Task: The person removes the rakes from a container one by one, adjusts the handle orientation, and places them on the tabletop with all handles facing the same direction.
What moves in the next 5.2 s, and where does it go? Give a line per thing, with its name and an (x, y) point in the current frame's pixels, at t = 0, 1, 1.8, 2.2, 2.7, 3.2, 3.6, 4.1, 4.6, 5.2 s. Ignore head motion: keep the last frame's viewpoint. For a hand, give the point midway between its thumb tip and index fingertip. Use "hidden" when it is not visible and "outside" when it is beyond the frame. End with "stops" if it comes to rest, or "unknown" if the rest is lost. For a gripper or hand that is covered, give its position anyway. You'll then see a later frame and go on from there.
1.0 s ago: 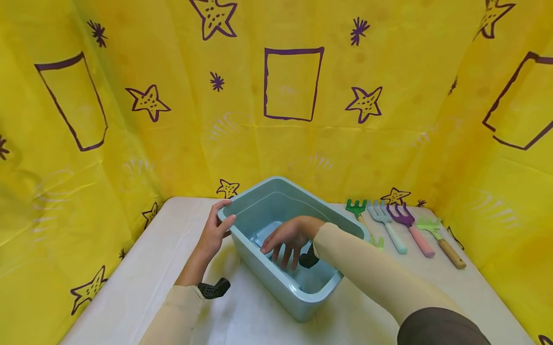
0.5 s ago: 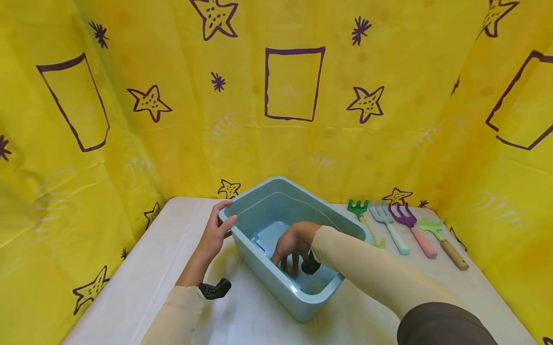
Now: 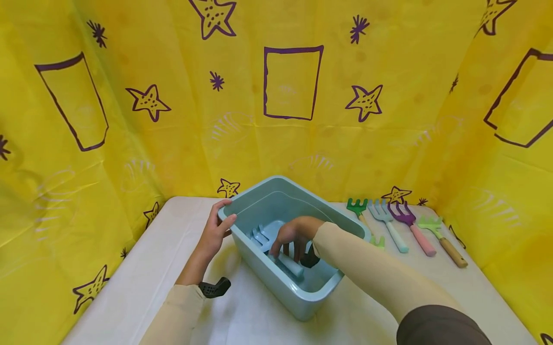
light blue hand rake with mint handle: (277, 249) (280, 232) (284, 217) (299, 199) (329, 197) (363, 201) (390, 213) (413, 230) (428, 252) (445, 276)
right hand: (271, 259) (279, 236) (286, 220) (302, 203) (332, 203) (367, 208) (392, 218) (417, 238) (432, 259) (449, 282)

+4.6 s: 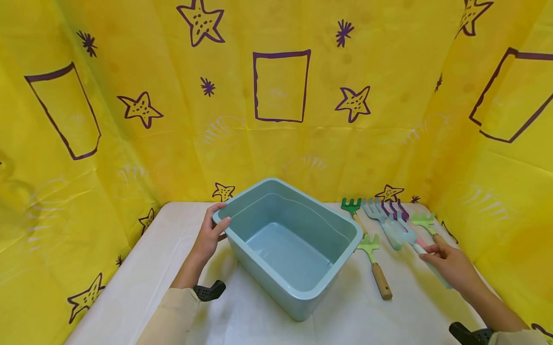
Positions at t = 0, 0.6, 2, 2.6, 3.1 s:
light blue hand rake with mint handle: (417, 247) (435, 270) (453, 289) (459, 287) (459, 288)
right hand: (422, 254) (440, 277) (462, 302) (470, 303) unknown

